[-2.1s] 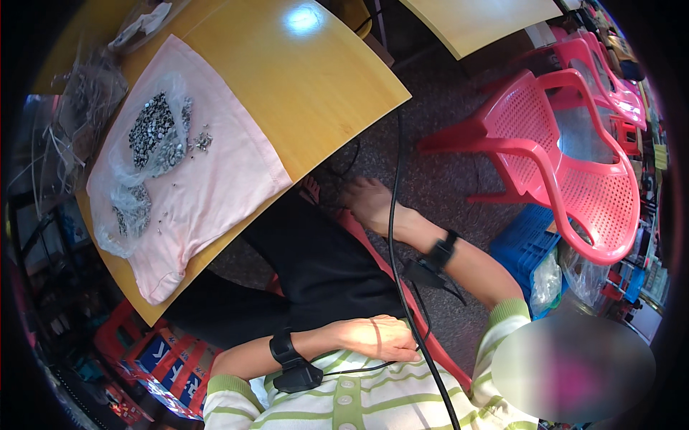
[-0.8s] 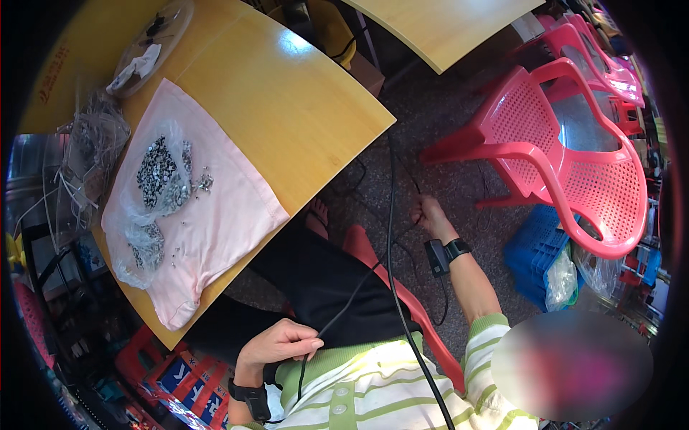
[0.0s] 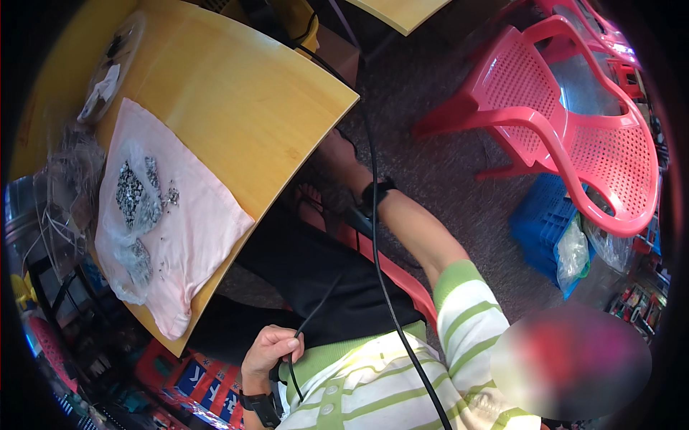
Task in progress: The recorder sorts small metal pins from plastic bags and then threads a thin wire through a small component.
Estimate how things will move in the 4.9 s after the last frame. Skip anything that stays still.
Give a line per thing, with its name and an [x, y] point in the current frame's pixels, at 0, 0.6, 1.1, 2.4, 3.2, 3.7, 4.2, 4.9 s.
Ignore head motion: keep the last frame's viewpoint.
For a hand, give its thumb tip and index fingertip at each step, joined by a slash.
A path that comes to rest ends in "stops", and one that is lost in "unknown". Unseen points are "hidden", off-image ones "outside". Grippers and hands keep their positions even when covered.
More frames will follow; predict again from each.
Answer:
thin gray cords: hidden hidden hidden hidden [467, 225] [472, 199] [479, 195] [465, 205]
left hand: [296, 340]/[294, 360] [295, 335]/[294, 356] [275, 321]/[279, 344] [202, 365]/[210, 377] [188, 329]/[187, 316] [201, 369]/[189, 359] [195, 354]/[190, 345] [181, 329]/[186, 321]
right hand: [318, 152]/[313, 130] [301, 165]/[304, 158] [451, 180]/[444, 185] [413, 202]/[411, 197] [461, 223]/[457, 220] [459, 211]/[467, 205] [465, 199]/[475, 195] [447, 211]/[452, 212]

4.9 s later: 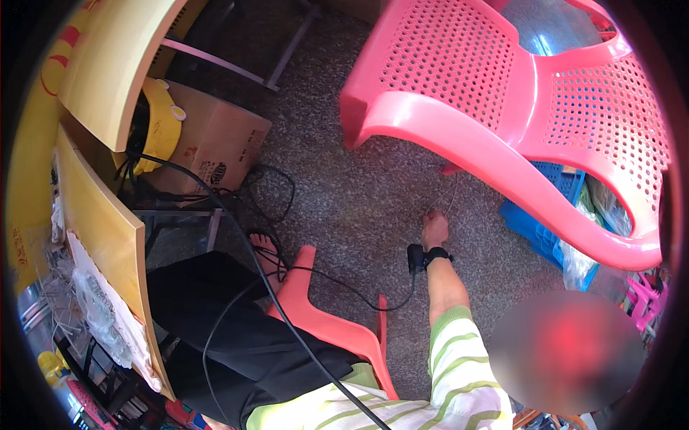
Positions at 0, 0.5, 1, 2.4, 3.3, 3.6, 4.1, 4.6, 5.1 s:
thin gray cords: [446, 204] [401, 213] [330, 150] [94, 355] hidden [90, 412] hidden hidden hidden
left hand: [178, 379]/[183, 371] [197, 384]/[205, 374] [192, 372]/[183, 360] [128, 420]/[133, 414] unknown
right hand: [424, 218]/[430, 217] [381, 225]/[387, 225] [331, 146]/[331, 135] unknown

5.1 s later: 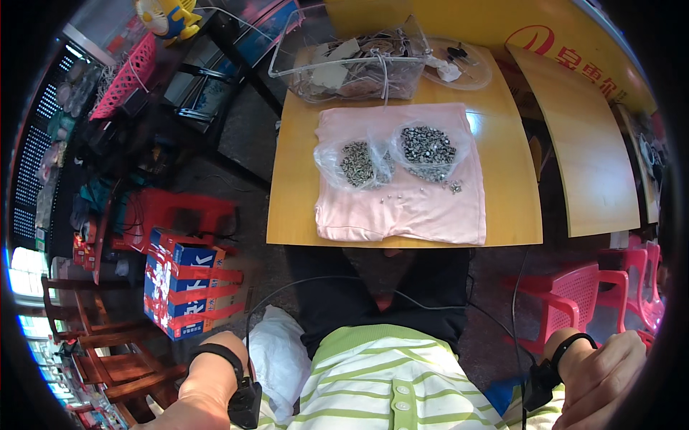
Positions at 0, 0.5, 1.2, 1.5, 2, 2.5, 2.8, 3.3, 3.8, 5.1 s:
pink cloth: [401, 185] [401, 185] [401, 185] [401, 185] [401, 185] [402, 187] [392, 182] [392, 167] [394, 181] [392, 169]
plastic bag of small metal pins: [355, 164] [355, 164] [361, 156] [359, 148] stops
right hand: [549, 425]/[568, 429] [500, 148]/[494, 142] [390, 147]/[404, 151] [388, 144]/[402, 151] [429, 129]/[437, 134] [460, 117]/[463, 116] [453, 110]/[458, 109] [477, 167]/[480, 159] [476, 235]/[477, 230] [386, 46]/[394, 40]

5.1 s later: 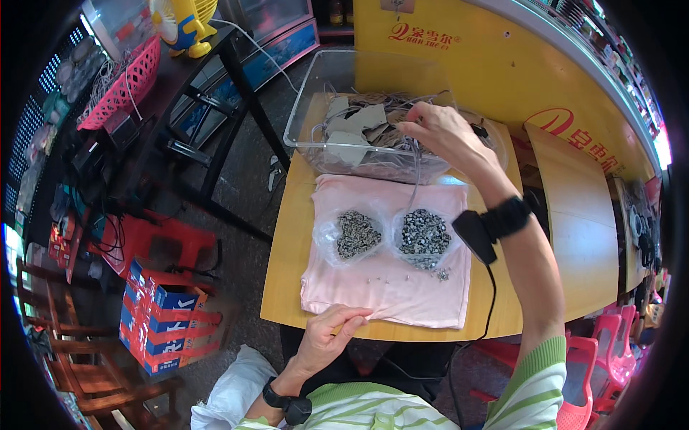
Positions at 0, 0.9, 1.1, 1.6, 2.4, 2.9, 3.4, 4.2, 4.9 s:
white woven sack: [237, 392] [237, 392] [237, 392] [239, 418] [230, 366] [247, 347] [253, 348] [250, 357] [250, 357]
bundle of brown tags tied with gray cord: [405, 127] [452, 298] [480, 259] [459, 283] [460, 291] [450, 301] [456, 297] [439, 291] [443, 321]
left hand: [360, 320]/[366, 311] [307, 354]/[303, 334] [179, 400]/[171, 396] [225, 387]/[233, 390] [243, 318]/[246, 319] [257, 297]/[264, 297] [270, 368]/[270, 365] [338, 343]/[338, 332] [415, 337]/[422, 316]
right hand: [407, 131]/[415, 121] [461, 306]/[454, 286] [486, 261]/[480, 250] [470, 275]/[466, 260] [450, 289]/[446, 282] [413, 318]/[409, 312] [421, 333]/[418, 327] [460, 295]/[466, 276] [476, 322]/[478, 310]

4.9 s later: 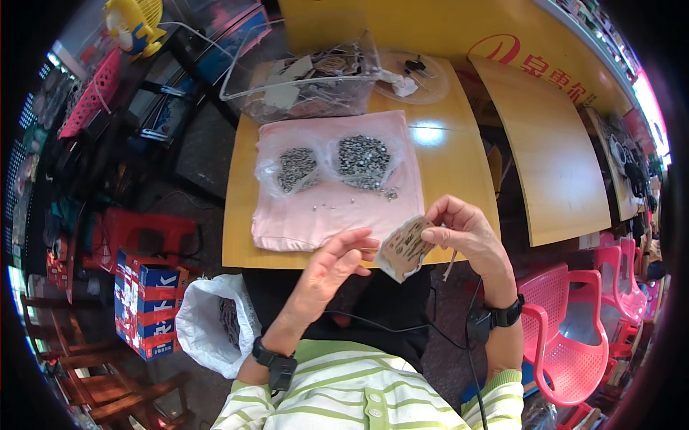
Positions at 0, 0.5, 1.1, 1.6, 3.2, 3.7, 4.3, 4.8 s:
bundle of brown tags tied with gray cord: [407, 248] [361, 268] [382, 271] [374, 287] [355, 277] [350, 286] [380, 292] [410, 257]
left hand: [358, 253]/[367, 233] [357, 273]/[361, 259] [374, 275]/[377, 264] [368, 290]/[369, 283] [350, 276]/[356, 271] [345, 286]/[349, 280] [381, 280]/[379, 275] [397, 263]/[392, 258]
right hand: [428, 230]/[430, 219] [445, 254]/[443, 232] [479, 307]/[491, 280] [496, 275]/[503, 269] [486, 284]/[506, 248] [429, 272]/[425, 267] [472, 225]/[484, 225] [475, 228]/[482, 224]

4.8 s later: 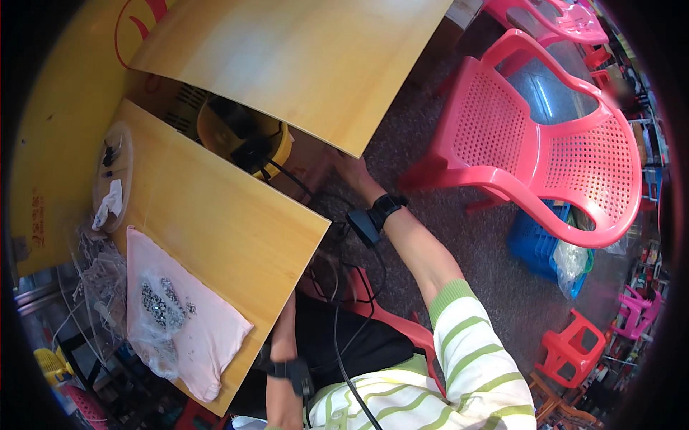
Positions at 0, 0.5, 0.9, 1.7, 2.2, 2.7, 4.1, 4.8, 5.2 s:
bundle of brown tags tied with gray cord: [297, 270] [295, 213] [292, 259] [290, 379] [240, 409] [240, 395] [221, 375] [194, 375] [195, 373]
left hand: [289, 298]/[285, 292] [314, 289]/[309, 283] [305, 265]/[300, 259] [289, 378]/[296, 369] [238, 409]/[238, 405] [235, 397]/[234, 387] [218, 377]/[216, 368] [192, 383]/[185, 370] [193, 382]/[187, 368]
right hand: [327, 152]/[330, 137] [310, 146]/[308, 137] [322, 169]/[328, 149] [321, 249]/[324, 244] [332, 225]/[322, 212] [325, 321]/[337, 311] [199, 349]/[196, 346] [192, 337]/[189, 329] [193, 337]/[190, 329]

